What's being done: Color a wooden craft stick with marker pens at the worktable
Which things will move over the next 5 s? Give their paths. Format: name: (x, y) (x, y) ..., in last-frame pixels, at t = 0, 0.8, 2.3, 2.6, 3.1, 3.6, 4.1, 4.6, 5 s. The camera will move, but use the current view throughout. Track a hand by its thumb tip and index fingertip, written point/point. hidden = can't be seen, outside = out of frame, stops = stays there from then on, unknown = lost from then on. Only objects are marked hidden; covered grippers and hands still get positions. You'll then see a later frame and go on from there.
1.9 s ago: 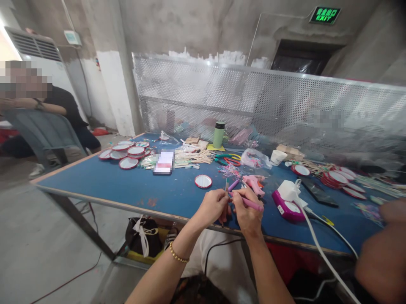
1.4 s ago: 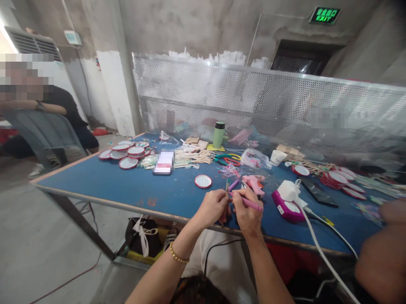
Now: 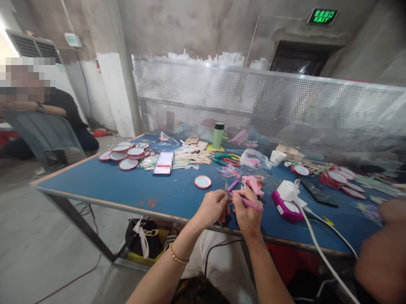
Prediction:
left hand: (228, 199)/(228, 208) (228, 198)/(228, 207) (237, 197)/(232, 207) (236, 196)/(231, 206) stops

